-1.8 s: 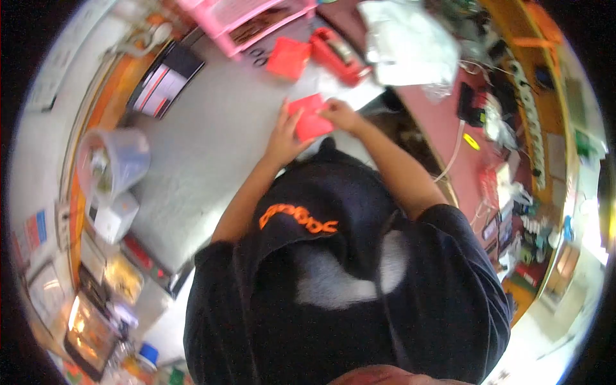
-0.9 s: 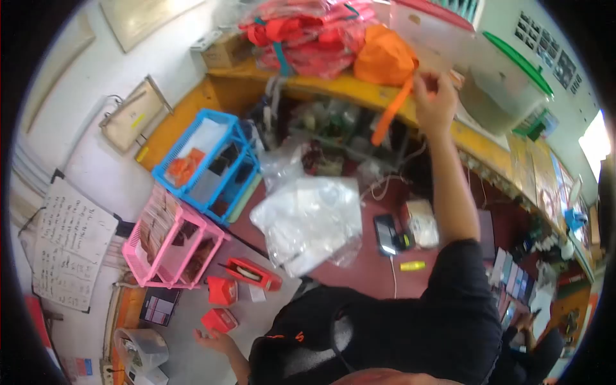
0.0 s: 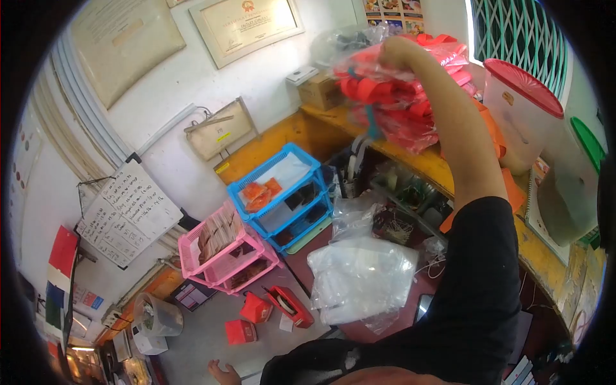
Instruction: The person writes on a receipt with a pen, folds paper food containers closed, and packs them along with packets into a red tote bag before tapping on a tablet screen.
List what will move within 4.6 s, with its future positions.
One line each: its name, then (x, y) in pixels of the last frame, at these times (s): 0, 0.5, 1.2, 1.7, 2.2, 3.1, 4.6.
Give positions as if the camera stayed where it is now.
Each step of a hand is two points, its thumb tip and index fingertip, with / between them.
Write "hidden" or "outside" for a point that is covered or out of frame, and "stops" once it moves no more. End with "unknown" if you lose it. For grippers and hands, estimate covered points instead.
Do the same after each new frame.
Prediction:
plastic pack of red tote bags: (390, 72) (388, 71) (398, 19) (167, 233) (184, 257) (181, 226) (190, 83)
red printed tote bag: hidden hidden hidden hidden (142, 280) (131, 306) outside
left hand: (225, 364)/(217, 359) (238, 382)/(228, 379) (199, 321)/(189, 315) (184, 285)/(150, 244) (248, 269)/(232, 247) (253, 246)/(200, 232) (98, 89)/(126, 34)
right hand: (383, 60)/(386, 54) (386, 32)/(385, 23) (410, 0)/outside (239, 212)/(201, 220) (156, 302)/(143, 244) (124, 257)/(112, 248) unknown

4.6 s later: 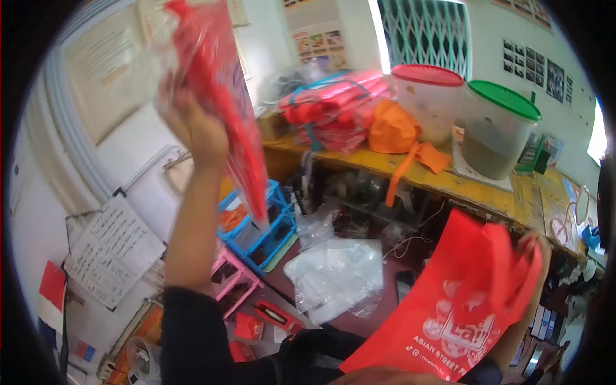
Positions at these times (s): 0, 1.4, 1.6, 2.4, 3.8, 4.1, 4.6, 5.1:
red printed tote bag: (457, 303) (202, 294) (144, 334) outside outside outside outside outside
left hand: (179, 91)/(181, 69) (170, 296)/(151, 285) (149, 351)/(146, 333) outside outside outside outside outside
right hand: (529, 231)/(523, 239) (198, 257)/(200, 261) (143, 331)/(144, 336) (176, 366)/(169, 357) outside/(182, 377) (193, 384)/outside (196, 368)/(196, 363) (242, 372)/(228, 349)

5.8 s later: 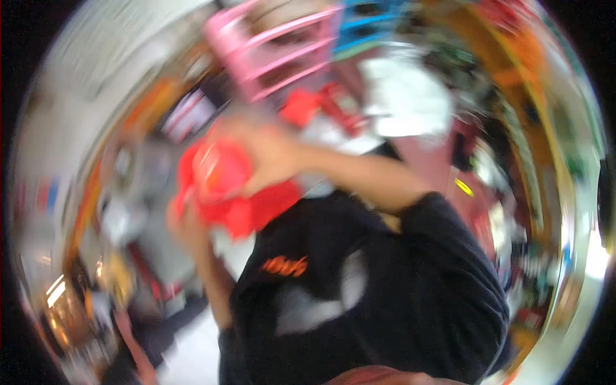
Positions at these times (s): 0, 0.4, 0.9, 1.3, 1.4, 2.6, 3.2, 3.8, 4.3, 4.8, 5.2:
small red paper food box: (221, 168) hidden hidden hidden hidden hidden (320, 176) stops
red printed tote bag: (241, 197) (302, 178) (427, 168) (492, 230) (491, 235) (508, 240) (511, 244) (511, 244) (511, 244) (511, 244) (511, 239)
red and cream food box in clear plastic bag: hidden (493, 227) (493, 227) (493, 227) (493, 227) (493, 227) (508, 227) (530, 244) (556, 246) (587, 261) (577, 247)
left hand: (189, 191)/(190, 189) (317, 165)/(305, 166) (420, 209)/(412, 205) (505, 220)/(503, 213) (505, 215)/(503, 209) (490, 250)/(494, 248) (503, 258)/(508, 249) (525, 256)/(517, 232) (561, 237)/(547, 225) (541, 215)/(545, 192) (508, 239)/(510, 219)
right hand: (243, 193)/(213, 143) (293, 184)/(283, 164) (408, 167)/(403, 151) (471, 225)/(467, 215) (473, 231)/(470, 220) (505, 244)/(513, 238) (517, 240)/(518, 236) (538, 278)/(543, 278) (563, 276)/(569, 275) unknown

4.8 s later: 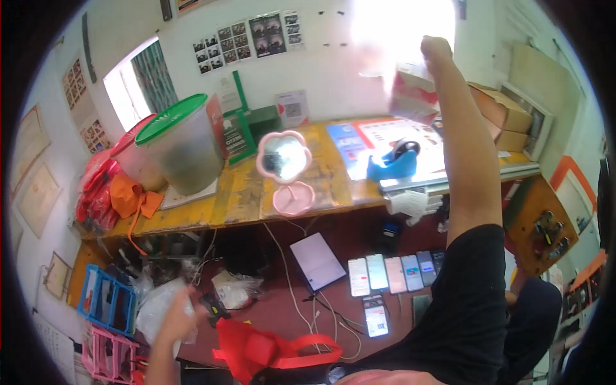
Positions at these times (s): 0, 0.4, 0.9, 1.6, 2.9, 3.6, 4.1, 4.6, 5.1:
small red paper food box: (143, 378) (143, 378) (143, 378) (143, 378) (143, 378) (141, 377) (150, 369) outside hidden
red printed tote bag: (255, 348) (260, 337) (247, 338) (251, 360) outside outside outside outside outside
red and cream food box in clear plastic bag: (416, 93) (410, 110) hidden hidden hidden hidden hidden hidden hidden
left hand: (205, 311)/(192, 286) (249, 351)/(239, 329) (238, 349)/(229, 336) (242, 376)/(234, 366) outside outside outside outside outside
right hand: (421, 40)/(420, 44) (417, 73)/(416, 77) (395, 86)/(391, 84) (254, 354)/(247, 352) outside (121, 384)/outside (139, 381)/(126, 378) outside outside

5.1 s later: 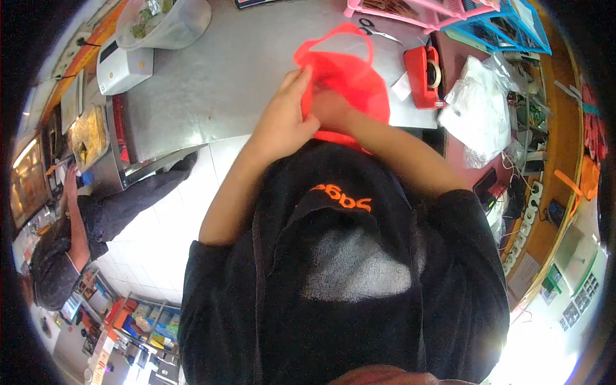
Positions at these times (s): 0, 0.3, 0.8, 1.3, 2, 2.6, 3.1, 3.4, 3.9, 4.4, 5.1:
red printed tote bag: (345, 94) (338, 102) (344, 106) (329, 96) (306, 94) (327, 98) (357, 94) (306, 100) (320, 96) (312, 93) (325, 84)
plastic-wrapped black cutlery: hidden hidden hidden hidden hidden hidden (553, 142) (552, 155) (519, 124) (526, 100) (309, 71)
left hand: (305, 110)/(310, 63) (289, 115)/(288, 68) (304, 67)/(287, 47) (346, 54)/(327, 17) (321, 37)/(309, 31) (369, 30)/(352, 27) (437, 49)/(416, 43) (320, 25)/(309, 29) (388, 73)/(354, 31) (303, 5)/(303, 10) outside
right hand: (308, 118)/(298, 96) (328, 105)/(320, 85) (402, 182)/(383, 145) (394, 104)/(400, 90) (521, 141)/(525, 141) (530, 128)/(532, 132) (551, 143)/(553, 145) (551, 151)/(553, 152) (524, 140)/(516, 118) (506, 105)/(504, 96) (335, 65)/(337, 66)

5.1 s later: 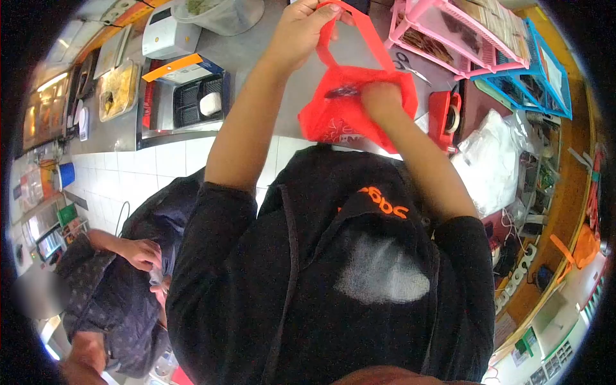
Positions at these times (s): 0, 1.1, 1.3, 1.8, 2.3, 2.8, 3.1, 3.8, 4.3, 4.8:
red printed tote bag: (356, 108) (360, 109) (366, 117) (366, 114) (355, 107) (365, 150) stops
left hand: (333, 5)/(339, 11) (332, 134)/(328, 122) (341, 133)/(329, 92) (355, 122)/(334, 68) (394, 91)/(401, 78) (305, 33)/(295, 21) (315, 20)/(304, 9) (323, 24)/(313, 7) (321, 23)/(306, 4) (320, 23)/(307, 6)
right hand: (370, 93)/(372, 94) (360, 93)/(360, 91) (383, 100)/(382, 96) (442, 150)/(441, 139) (425, 101)/(428, 93) (392, 90)/(391, 90) (380, 93)/(384, 96) (381, 98)/(387, 102) (391, 124)/(397, 126) (379, 94)/(385, 99)

